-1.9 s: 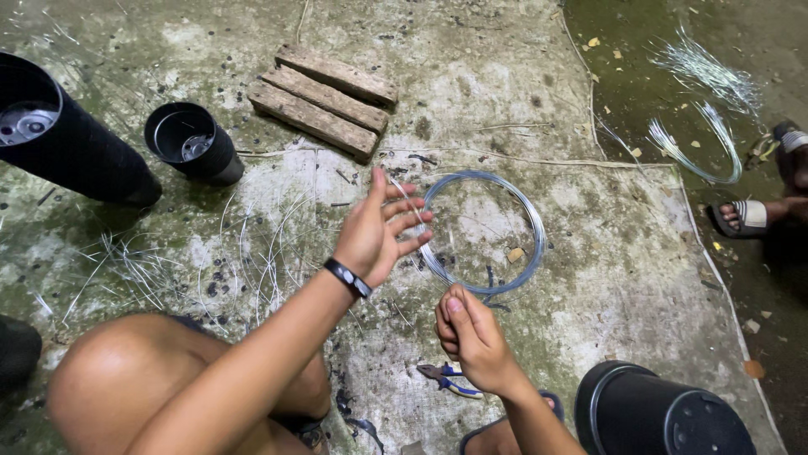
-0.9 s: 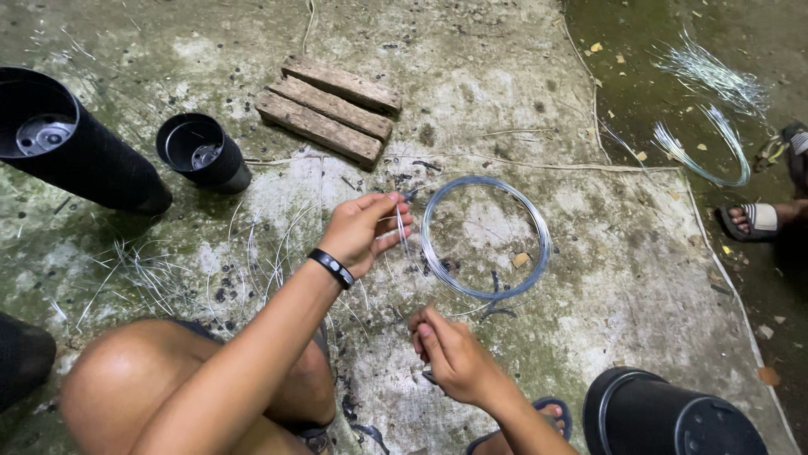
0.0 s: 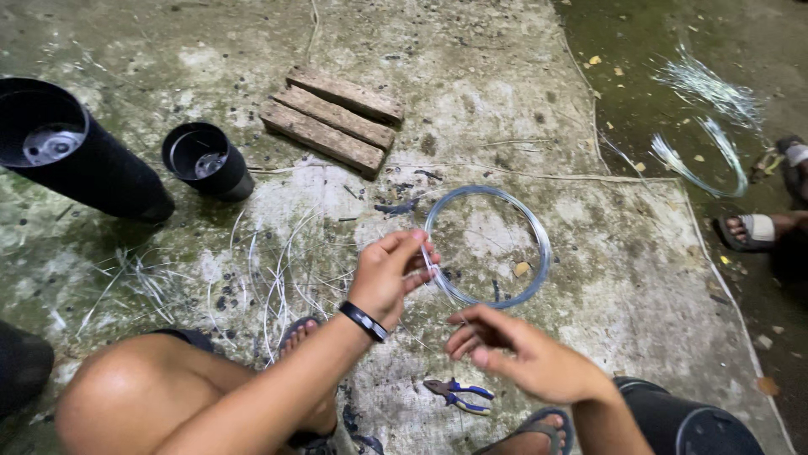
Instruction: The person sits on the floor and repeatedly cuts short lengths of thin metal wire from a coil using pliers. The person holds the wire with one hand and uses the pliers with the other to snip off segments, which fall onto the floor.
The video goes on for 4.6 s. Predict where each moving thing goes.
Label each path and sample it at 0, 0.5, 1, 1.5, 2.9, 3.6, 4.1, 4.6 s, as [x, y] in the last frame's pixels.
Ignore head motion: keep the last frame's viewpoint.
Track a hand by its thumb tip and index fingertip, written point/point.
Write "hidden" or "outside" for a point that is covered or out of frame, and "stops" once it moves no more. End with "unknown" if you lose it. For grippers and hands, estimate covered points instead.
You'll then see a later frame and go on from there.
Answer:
small bunch of thin wire strands: [436, 281] [506, 259] [515, 271] [517, 274] [518, 272] [517, 275] stops
left hand: [415, 238]/[422, 242] [515, 271]/[525, 272] [505, 257]/[508, 258] [502, 259]/[471, 237] [494, 258]/[487, 245] [494, 258]/[485, 249] [486, 254]/[475, 247] [473, 250]/[463, 244]
right hand: [472, 350]/[452, 323] [541, 295]/[526, 310] [556, 319]/[551, 321] [554, 325]/[544, 330] [560, 320]/[542, 330] [562, 324]/[545, 337] [566, 324]/[550, 334] [577, 319]/[573, 334]

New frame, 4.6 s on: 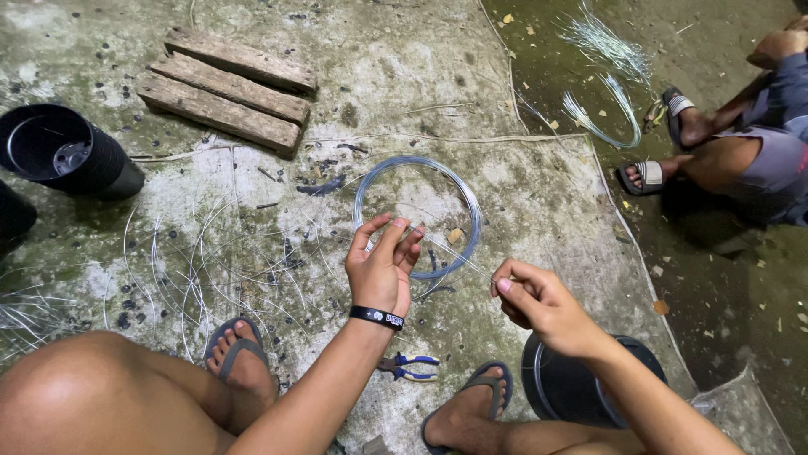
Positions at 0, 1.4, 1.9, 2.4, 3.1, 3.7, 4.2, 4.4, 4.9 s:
small bunch of thin wire strands: [447, 250] [441, 247] [445, 239] [468, 232] [468, 257] [441, 244] [420, 242] [421, 250] [422, 255]
left hand: [397, 225]/[386, 219] [366, 208]/[357, 202] [366, 210]/[361, 204] [343, 191]/[335, 184] [475, 261]/[466, 263] [419, 231]/[396, 239] [390, 234]/[378, 247] [412, 248]/[398, 253] [417, 251]/[402, 256]
right hand: [502, 285]/[499, 300] [507, 291]/[506, 299] [509, 281]/[507, 290] [516, 266]/[514, 273] [475, 265]/[473, 272] [478, 264]/[475, 274] [467, 260]/[464, 270] [449, 261]/[450, 271] [447, 264]/[446, 274]

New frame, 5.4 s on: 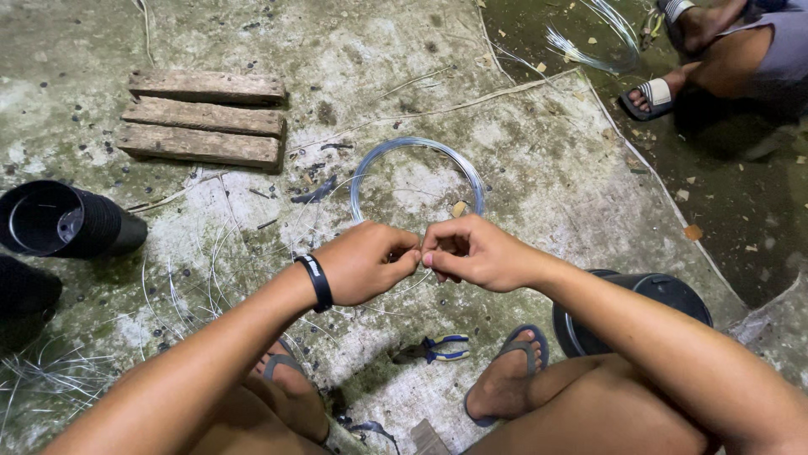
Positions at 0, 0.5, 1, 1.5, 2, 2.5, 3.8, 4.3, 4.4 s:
blue-handled pliers: [431, 350] [431, 350] [431, 350] [431, 350] [431, 350] [427, 347] [396, 282] [402, 272] [403, 269]
small bunch of thin wire strands: [418, 252] [414, 252] [412, 254] [415, 254] [418, 257] [401, 247] [370, 241] stops
left hand: [418, 258]/[417, 258] [404, 257]/[391, 263] [403, 258]/[391, 263] [409, 260]/[402, 262] [415, 266]/[416, 264] [403, 257]/[390, 262] [369, 242]/[358, 251] [368, 237]/[361, 246] [371, 238]/[364, 246]
right hand: [425, 262]/[429, 269] [434, 262]/[436, 269] [429, 264]/[431, 271] [427, 263]/[430, 271] [424, 267]/[427, 273] [453, 372]/[446, 349] [400, 307]/[388, 291] [403, 297]/[391, 275] [405, 296]/[392, 272]

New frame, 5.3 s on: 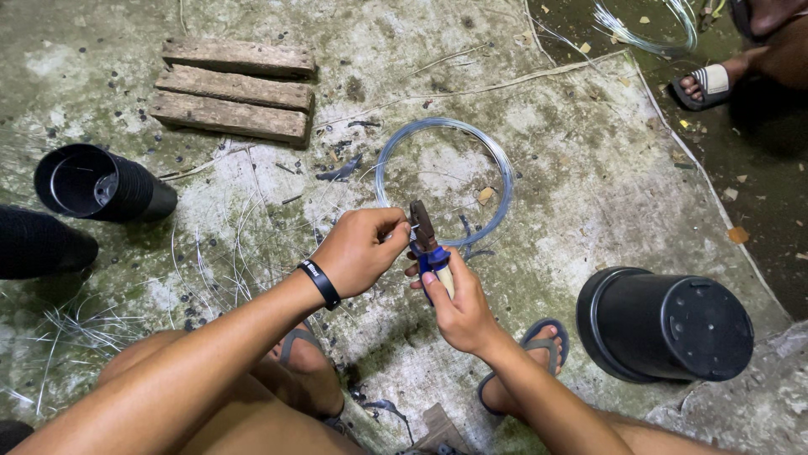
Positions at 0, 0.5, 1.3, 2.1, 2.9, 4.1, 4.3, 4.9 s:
blue-handled pliers: [429, 250] [426, 249] [473, 228] [454, 230] [409, 258] [402, 276] [405, 306] [417, 373]
small bunch of thin wire strands: [410, 227] [410, 228] [409, 219] [380, 215] [361, 200] [381, 215] [379, 209] [377, 226]
left hand: [407, 228]/[402, 235] [406, 229]/[405, 234] [386, 228]/[383, 246] [280, 178]/[271, 190] [349, 209]/[359, 200] [400, 219]/[394, 221] [386, 208]/[378, 216] [380, 233]/[374, 236]
right hand: [428, 274]/[418, 254] [431, 269]/[417, 256] [483, 242]/[461, 236] [479, 240]/[458, 236] [436, 267]/[420, 265] [415, 295]/[409, 285] [409, 318]/[409, 318] [410, 330]/[409, 327]

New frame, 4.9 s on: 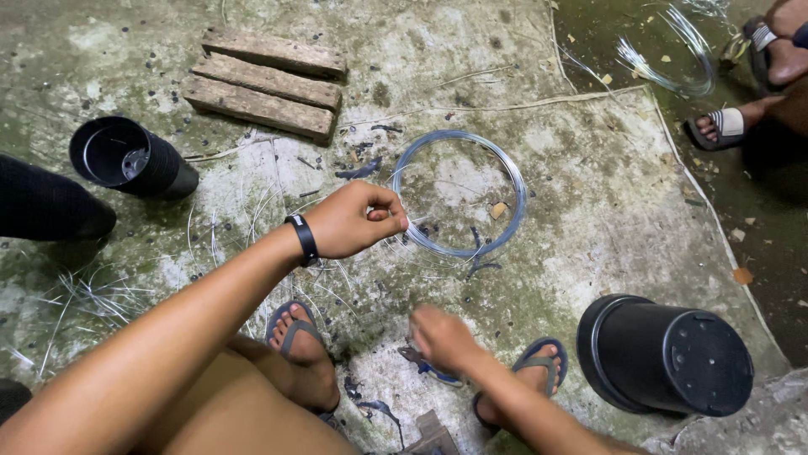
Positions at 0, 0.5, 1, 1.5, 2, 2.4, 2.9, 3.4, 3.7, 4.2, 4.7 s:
small bunch of thin wire strands: [403, 219] [438, 228] [414, 214] [402, 219] [431, 236] [425, 225] [420, 228] [431, 227] [439, 230] [435, 229] [430, 223]
left hand: [406, 225]/[398, 228] [415, 226]/[413, 228] [390, 151]/[413, 171] [383, 142]/[400, 160] [424, 208]/[430, 199] [414, 197]/[424, 192] [413, 195]/[425, 195] [422, 201]/[434, 199] [428, 212]/[440, 206] [423, 203]/[435, 198] [413, 186]/[425, 184]
right hand: [416, 328]/[414, 325] [486, 233]/[481, 232] [470, 260]/[447, 250] [421, 280]/[405, 264] [440, 268]/[428, 250] [426, 279]/[414, 256] [425, 286]/[409, 270] [443, 279]/[428, 260] [452, 275]/[440, 258] stops

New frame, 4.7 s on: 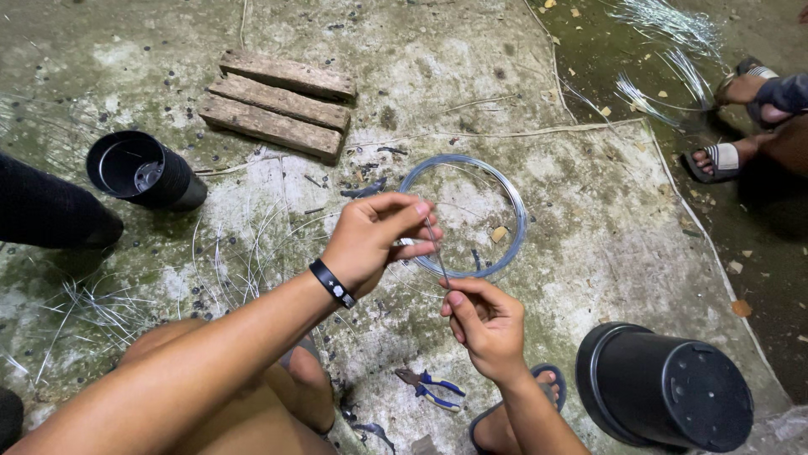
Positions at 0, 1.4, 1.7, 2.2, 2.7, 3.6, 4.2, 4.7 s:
small bunch of thin wire strands: [434, 243] [438, 214] [428, 211] [443, 212] [421, 199] [419, 201] [435, 211] [416, 199]
left hand: [420, 207]/[431, 206] [441, 238]/[446, 231] [428, 220]/[434, 216] [453, 265]/[452, 257] [425, 220]/[428, 213] [419, 210]/[422, 203] [444, 256]/[443, 248] [421, 214]/[422, 208]
right hand: [453, 298]/[444, 282] [459, 285]/[453, 278] [454, 286]/[449, 283] [459, 281]/[453, 279] [450, 285]/[442, 282] [446, 282]/[439, 279] [450, 279]/[443, 276] [443, 282]/[435, 278]

